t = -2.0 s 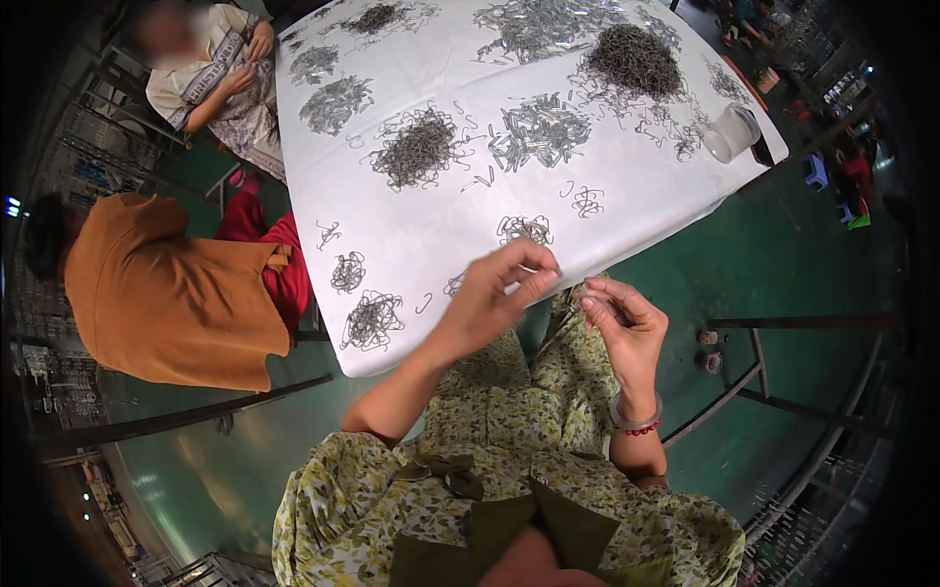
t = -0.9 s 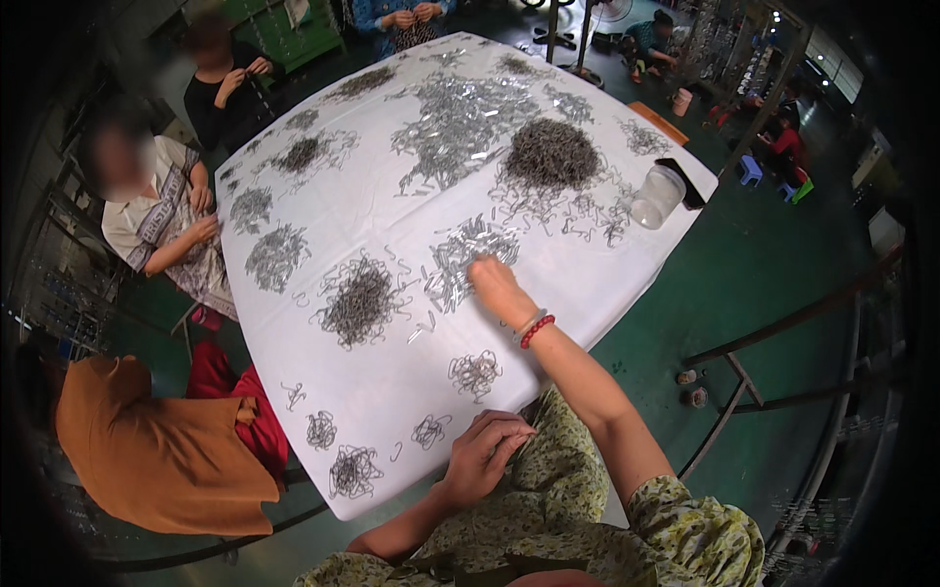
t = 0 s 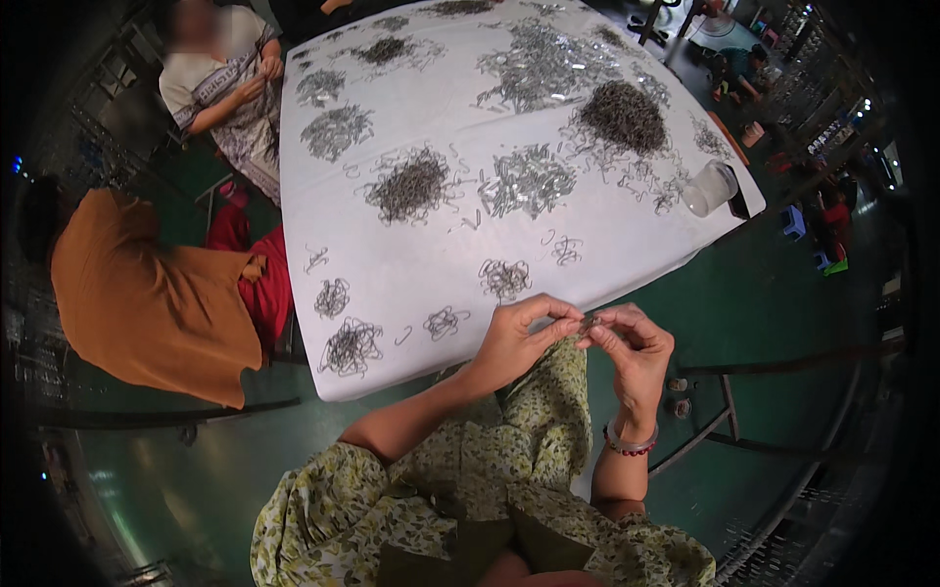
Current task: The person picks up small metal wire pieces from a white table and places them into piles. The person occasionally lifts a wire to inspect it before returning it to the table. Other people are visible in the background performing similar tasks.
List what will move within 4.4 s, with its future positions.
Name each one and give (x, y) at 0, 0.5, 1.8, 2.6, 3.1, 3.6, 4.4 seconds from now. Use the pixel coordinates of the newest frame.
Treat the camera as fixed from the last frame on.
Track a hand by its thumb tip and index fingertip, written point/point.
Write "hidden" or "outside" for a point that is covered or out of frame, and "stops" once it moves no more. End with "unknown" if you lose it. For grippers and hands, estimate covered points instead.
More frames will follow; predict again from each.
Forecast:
chain of linked wire hooks and metal clips: (583, 324) (582, 324) (561, 319) (574, 324) (563, 339) (570, 322) (570, 332)
left hand: (573, 325)/(575, 318) (570, 328)/(573, 320) (549, 320)/(549, 313) (554, 328)/(557, 321) (549, 335)/(550, 329) (557, 323)/(556, 315) (483, 263)/(486, 252)
right hand: (593, 332)/(597, 316) (588, 328)/(594, 315) (569, 326)/(574, 308) (592, 312)/(594, 297) (564, 207)/(558, 203) (575, 333)/(583, 319) (569, 339)/(577, 324)

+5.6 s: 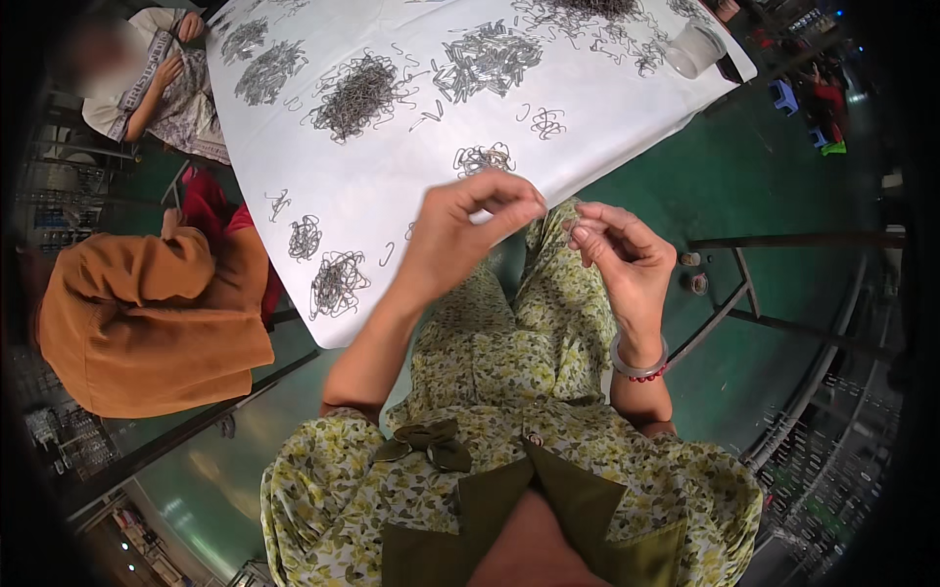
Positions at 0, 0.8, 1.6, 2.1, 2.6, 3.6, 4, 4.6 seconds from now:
chain of linked wire hooks and metal clips: (574, 223) (569, 204) (546, 208) (559, 199) (569, 199) (566, 193) (570, 203) (565, 203)
left hand: (519, 201)/(521, 191) (558, 206)/(560, 192) (540, 209)/(541, 199) (541, 199)/(540, 190) (556, 212)/(553, 194) (372, 129)/(370, 120) (367, 127)/(366, 124) (374, 121)/(368, 119)
right hand: (580, 235)/(581, 209) (575, 217)/(577, 188) (494, 90)/(489, 84) (579, 199)/(579, 181) (576, 202)/(581, 187) (579, 190)/(575, 167) (584, 194)/(576, 173) (578, 198)/(575, 174)

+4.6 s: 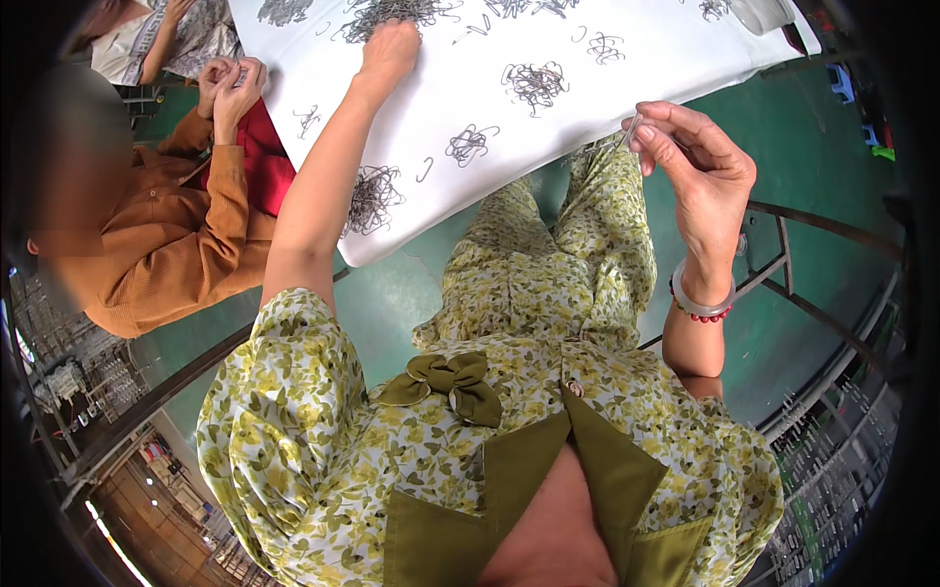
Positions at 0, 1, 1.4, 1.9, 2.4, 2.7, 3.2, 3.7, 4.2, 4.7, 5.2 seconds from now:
chain of linked wire hooks and metal clips: (627, 135) (626, 118) (635, 127) (639, 136) (655, 137) (653, 155) (646, 153) (650, 162) (648, 153) (651, 114) (660, 117)
left hand: (414, 38)/(408, 35) (591, 79)/(596, 67) (628, 112)/(631, 94) (633, 117)/(636, 106) (639, 126)/(643, 113) (641, 134)/(642, 121) (641, 142)/(643, 129) (641, 150)/(645, 137) (633, 151)/(637, 139) (636, 121)/(641, 111) (650, 122)/(650, 110)
right hand: (642, 132)/(641, 105) (634, 116)/(626, 93) (645, 114)/(644, 93) (696, 115)/(706, 81) outside outside outside (584, 9)/(580, 10) (604, 7)/outside (684, 74)/(686, 66) (669, 117)/(669, 94)

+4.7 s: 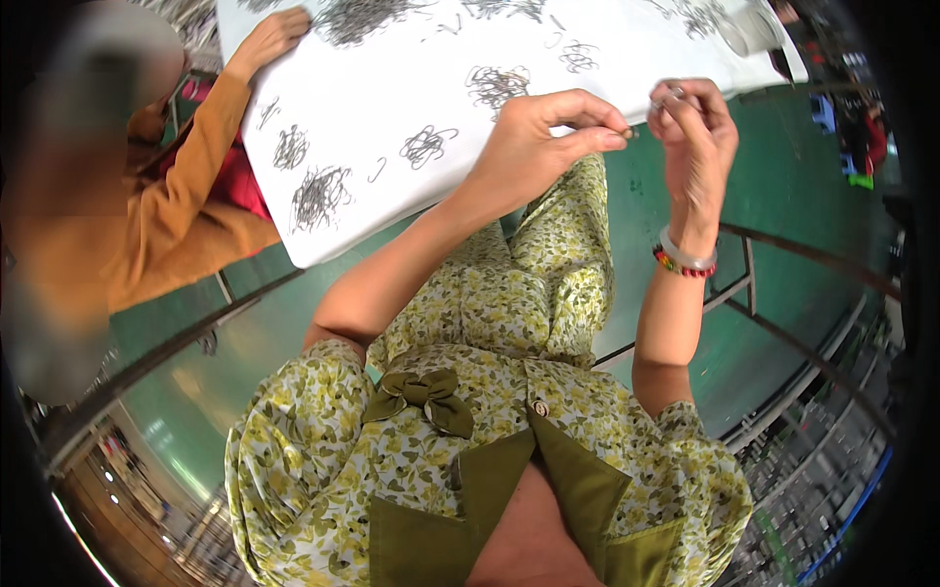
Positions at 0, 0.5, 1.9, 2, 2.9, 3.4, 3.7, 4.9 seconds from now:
chain of linked wire hooks and metal clips: (629, 135) (638, 139) (603, 134) (597, 139) (608, 127) (593, 115) (621, 138) (681, 194)
left hand: (612, 141)/(618, 131) (627, 143)/(628, 130) (421, 16)/(424, 10) (427, 17)/(427, 13) (597, 127)/(596, 113) (601, 97)/(605, 89) (616, 101)/(611, 87) (664, 154)/(646, 118)
right hand: (668, 96)/(672, 88) (648, 140)/(651, 116) (611, 131)/(620, 115) (613, 130)/(617, 115) (611, 135)/(618, 113) (608, 43)/(605, 25) (550, 24)/(544, 20) (590, 22)/(584, 18)

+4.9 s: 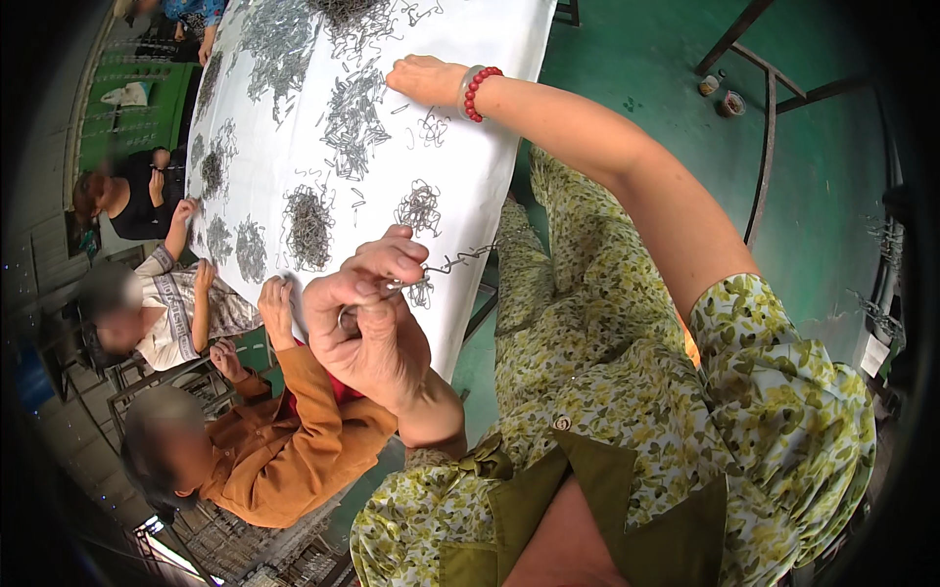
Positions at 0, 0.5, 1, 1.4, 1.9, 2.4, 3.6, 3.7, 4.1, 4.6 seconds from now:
chain of linked wire hooks and metal clips: (448, 264) (508, 230) (582, 167) (559, 133) (557, 128) (554, 168) (474, 174) (460, 171) (451, 83) (903, 288)
left hand: (371, 306)/(358, 287) (394, 304)/(387, 283) (483, 230)/(475, 221) (467, 208)/(464, 195) (462, 212)/(449, 192) (342, 200)/(341, 200) (386, 238)/(367, 234) (328, 247)/(305, 253) unknown
right hand: (413, 85)/(408, 86) (404, 69)/(397, 65) (406, 97)/(399, 94) (475, 204)/(465, 196) (459, 198)/(447, 186) (454, 201)/(436, 193) (405, 252)/(371, 222) (365, 274)/(307, 240) unknown

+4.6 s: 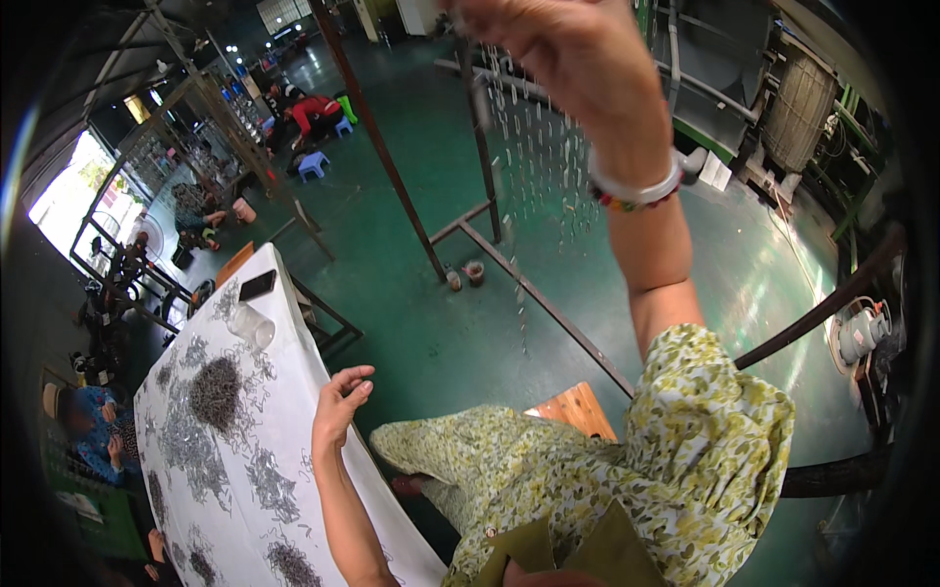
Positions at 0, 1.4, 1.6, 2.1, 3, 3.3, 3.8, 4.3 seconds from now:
chain of linked wire hooks and metal clips: (507, 220) (701, 93) (691, 124) hidden hidden hidden hidden hidden
dark wire hook: hidden hidden hidden hidden (282, 531) (302, 536) stops
small silver metal clip: hidden hidden hidden hidden hidden hidden (289, 477) (301, 501)
left hand: (371, 383)/(369, 368) (355, 446)/(355, 435) (358, 438)/(357, 425) (388, 447)/(390, 440) (290, 528)/(290, 529) (307, 538)/(308, 539) (316, 534)/(319, 534) (305, 539)/(309, 536)
right hand: outside outside outside (642, 53)/(643, 10) (273, 382)/(263, 378) (300, 455)/(299, 454) (306, 478)/(302, 481) (308, 498)/(302, 497)

